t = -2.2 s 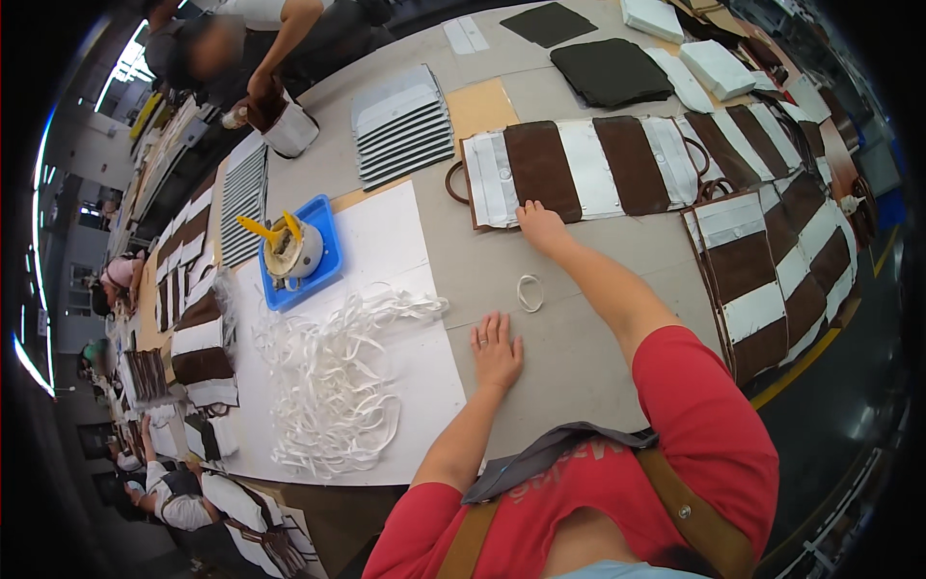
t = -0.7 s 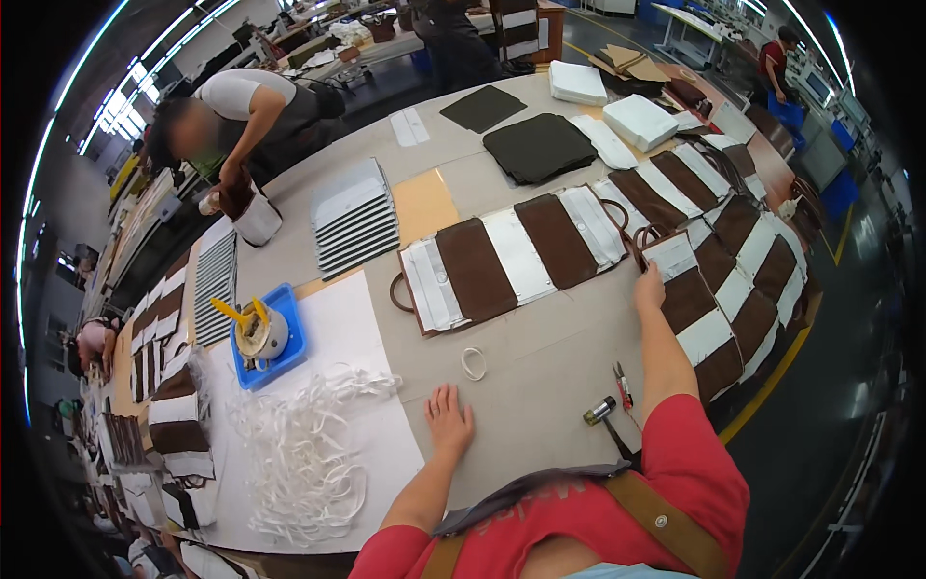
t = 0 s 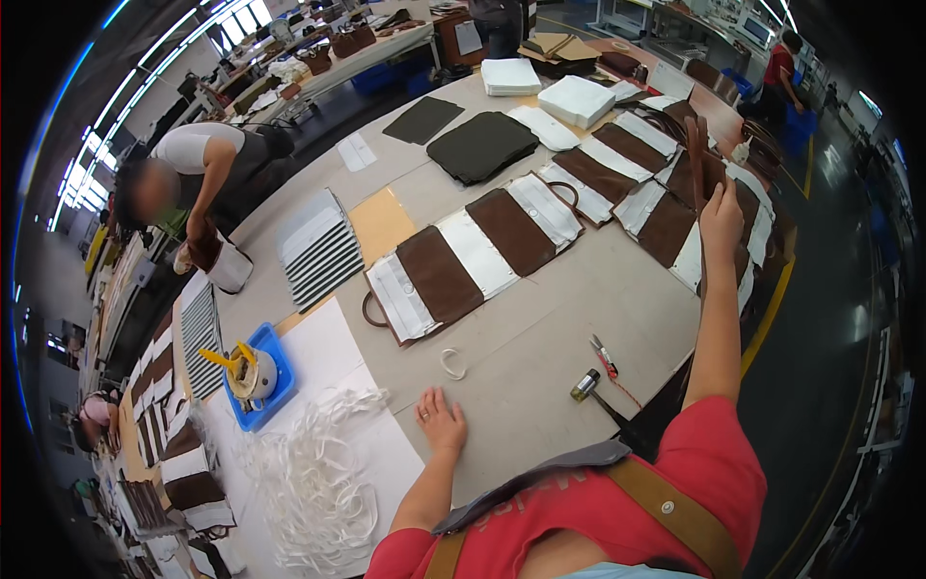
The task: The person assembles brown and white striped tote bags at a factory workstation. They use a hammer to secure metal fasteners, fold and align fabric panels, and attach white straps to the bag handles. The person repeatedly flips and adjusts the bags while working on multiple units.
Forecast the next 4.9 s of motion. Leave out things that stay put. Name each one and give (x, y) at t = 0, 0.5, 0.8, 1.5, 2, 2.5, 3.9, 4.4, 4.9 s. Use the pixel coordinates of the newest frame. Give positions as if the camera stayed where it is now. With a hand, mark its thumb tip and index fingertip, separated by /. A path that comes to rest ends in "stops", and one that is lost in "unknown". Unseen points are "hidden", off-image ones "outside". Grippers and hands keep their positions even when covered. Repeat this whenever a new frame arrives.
brown and white striped bag panel: (476, 253) (476, 253) (476, 253) (476, 253) (476, 253) (471, 251) (506, 427) (502, 450) (482, 461)
brown and white striped bag panel: (705, 195) (543, 137) (473, 174) (704, 243) (641, 306) stops
right hand: (717, 183)/(717, 174) (669, 75)/(662, 56) (607, 13)/outside (647, 174)/(636, 144) (516, 307)/(513, 297) (510, 253)/(511, 264) (571, 490)/(554, 461) (494, 355)/(499, 357) (468, 348)/(473, 345)

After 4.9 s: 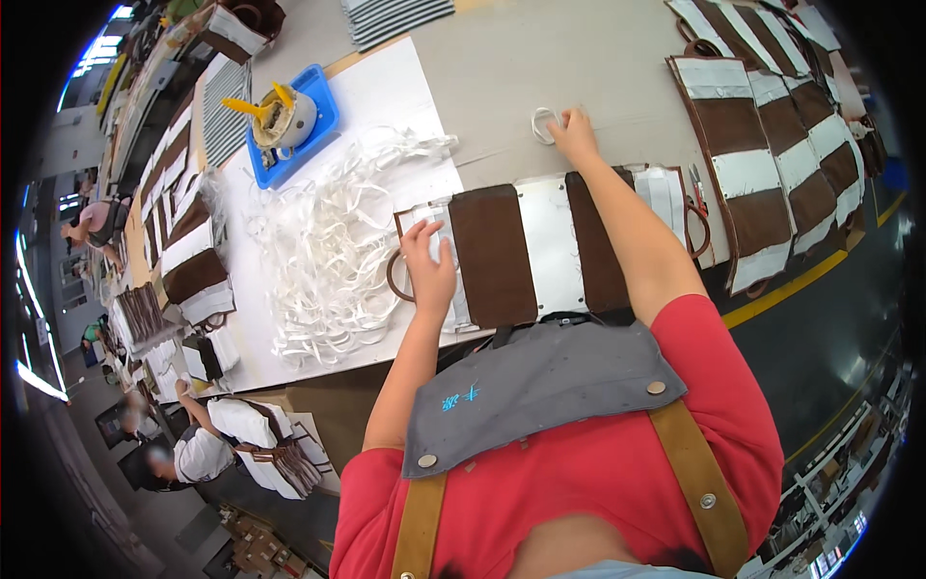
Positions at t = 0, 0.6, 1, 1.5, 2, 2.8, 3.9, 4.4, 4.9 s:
brown and white striped bag panel: (550, 246) (547, 256) (547, 256) (547, 256) (547, 256) (547, 256) (557, 231) (568, 231) (563, 223)
white tape strip: (544, 126) (504, 231) (509, 213) (528, 219) (556, 229) (611, 242) hidden (634, 216) (516, 242)
left hand: (445, 242)/(439, 224) (492, 213)/(492, 206) (461, 223)/(459, 216) (472, 253)/(474, 245) (517, 279)/(521, 274) (480, 283)/(477, 271) (423, 272)/(403, 255) (437, 280)/(417, 263) (473, 258)/(470, 256)
right hand: (555, 123)/(560, 123) (508, 204)/(506, 199) (534, 192)/(531, 192) (572, 175)/(566, 176) (585, 169)/(574, 172) (639, 165)/(630, 163) (691, 221)/(700, 219) (580, 203)/(579, 180) (489, 282)/(487, 265)

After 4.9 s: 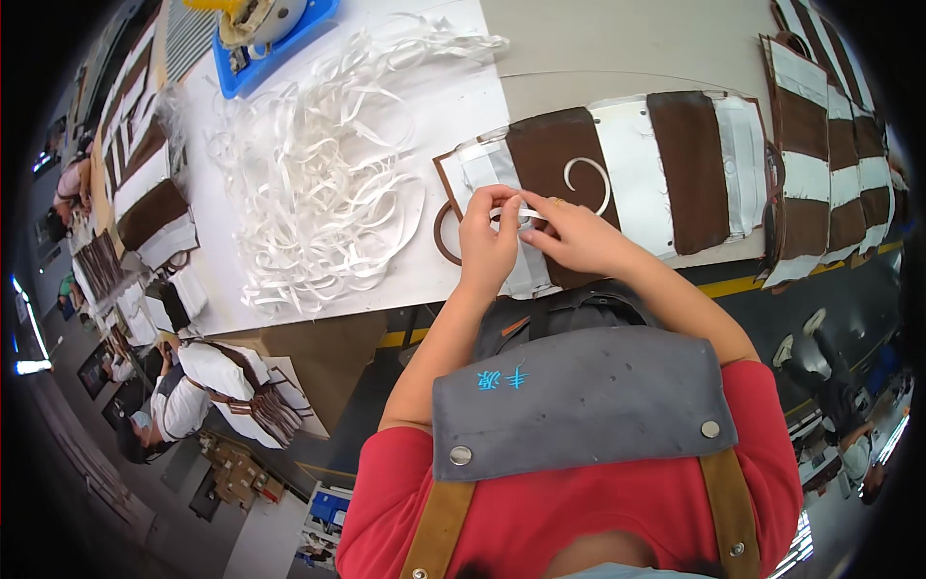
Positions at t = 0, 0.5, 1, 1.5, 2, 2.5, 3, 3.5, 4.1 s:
white tape strip: (590, 195) (519, 145) (531, 136) (527, 88) (592, 131) (579, 137) (563, 130) (557, 139) (563, 156)
left hand: (517, 198)/(512, 194) (448, 163)/(441, 154) (468, 184)/(468, 168) (468, 183)/(463, 148) (467, 184)/(470, 148) (467, 179)/(460, 142) (469, 186)/(469, 163) (482, 190)/(475, 166) (485, 201)/(481, 200)
right hand: (531, 230)/(526, 205) (496, 147)/(494, 138) (470, 157)/(466, 148) (507, 107)/(505, 99) (538, 127)/(528, 111) (550, 133)/(552, 129) (524, 141)/(526, 138) (481, 143)/(491, 143) (504, 187)/(504, 189)

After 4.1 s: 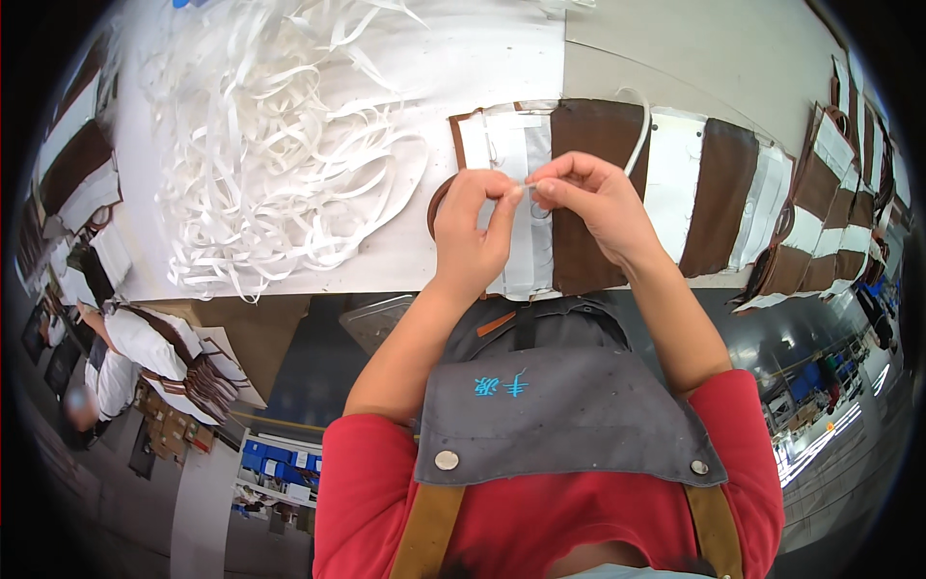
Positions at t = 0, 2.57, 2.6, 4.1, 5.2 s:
white tape strip: (625, 168) (640, 244) (639, 243) (563, 164) (587, 192)
left hand: (513, 192)/(508, 190) (503, 193)/(521, 171) (497, 179)/(508, 153) (508, 155)/(505, 143) (515, 225)/(512, 211)
right hand: (541, 181)/(536, 182) (561, 170)/(561, 176) (557, 151)/(557, 155) (552, 167)/(543, 154) (545, 275)/(565, 257)

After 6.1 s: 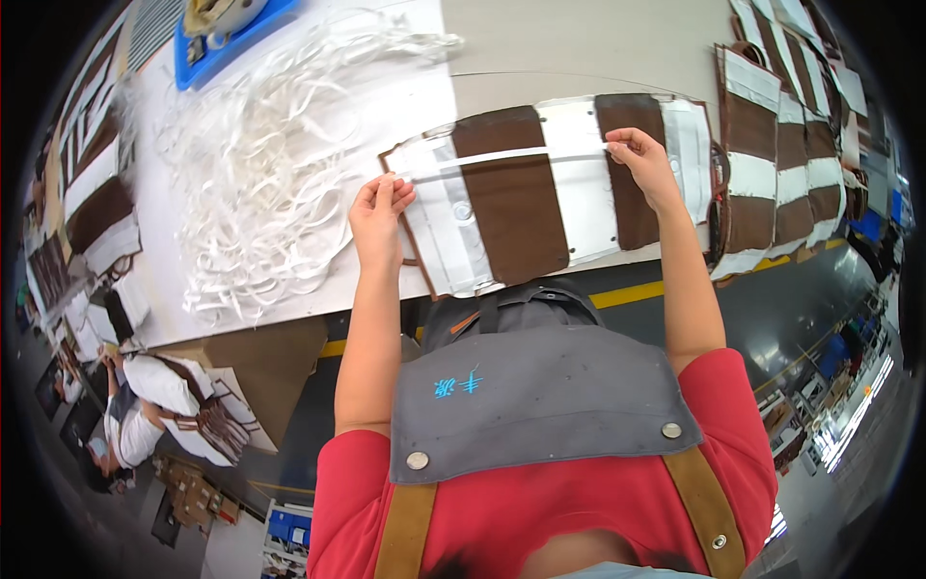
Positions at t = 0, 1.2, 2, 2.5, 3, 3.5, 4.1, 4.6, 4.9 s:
white tape strip: (506, 155) (487, 130) (480, 126) (480, 129) stops
left hand: (387, 177)/(393, 176) (431, 176)/(429, 163) unknown
right hand: (610, 145)/(607, 138) (456, 144)/(458, 139) (434, 137)/(444, 137) (436, 134)/(444, 137) (437, 133)/(442, 137) (436, 136)/(444, 136) (497, 121)/(504, 122) (502, 124)/(508, 126) (503, 126)/(508, 129)

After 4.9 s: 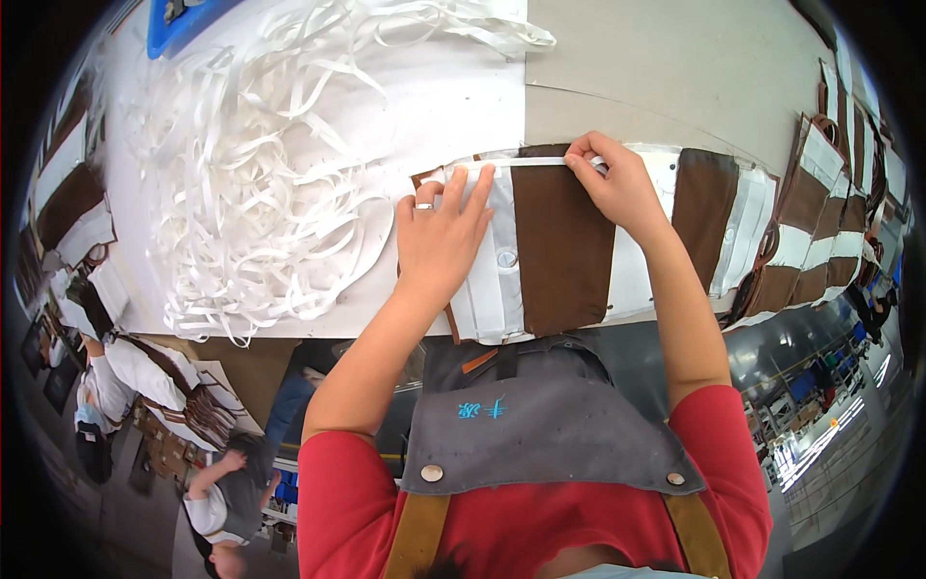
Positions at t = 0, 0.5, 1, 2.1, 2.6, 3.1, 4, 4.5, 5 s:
white tape strip: (540, 161) (539, 162) (569, 165) (557, 157) (602, 155) (601, 158) (593, 155) stops
left hand: (481, 211)/(490, 169) (484, 211)/(485, 172) (529, 224)/(525, 176) (598, 220)/(609, 172) (606, 222)/(614, 166) (544, 212)/(540, 164) (547, 209)/(558, 163) (605, 216)/(617, 165) (611, 220)/(620, 167)
right hand: (572, 159)/(575, 162) (569, 160)/(574, 161) (615, 169)/(619, 165) (627, 155)/(632, 156) (679, 165)/(679, 160) (660, 193)/(666, 186) (671, 165)/(670, 164) (671, 161)/(670, 159) (666, 156)/(669, 156)

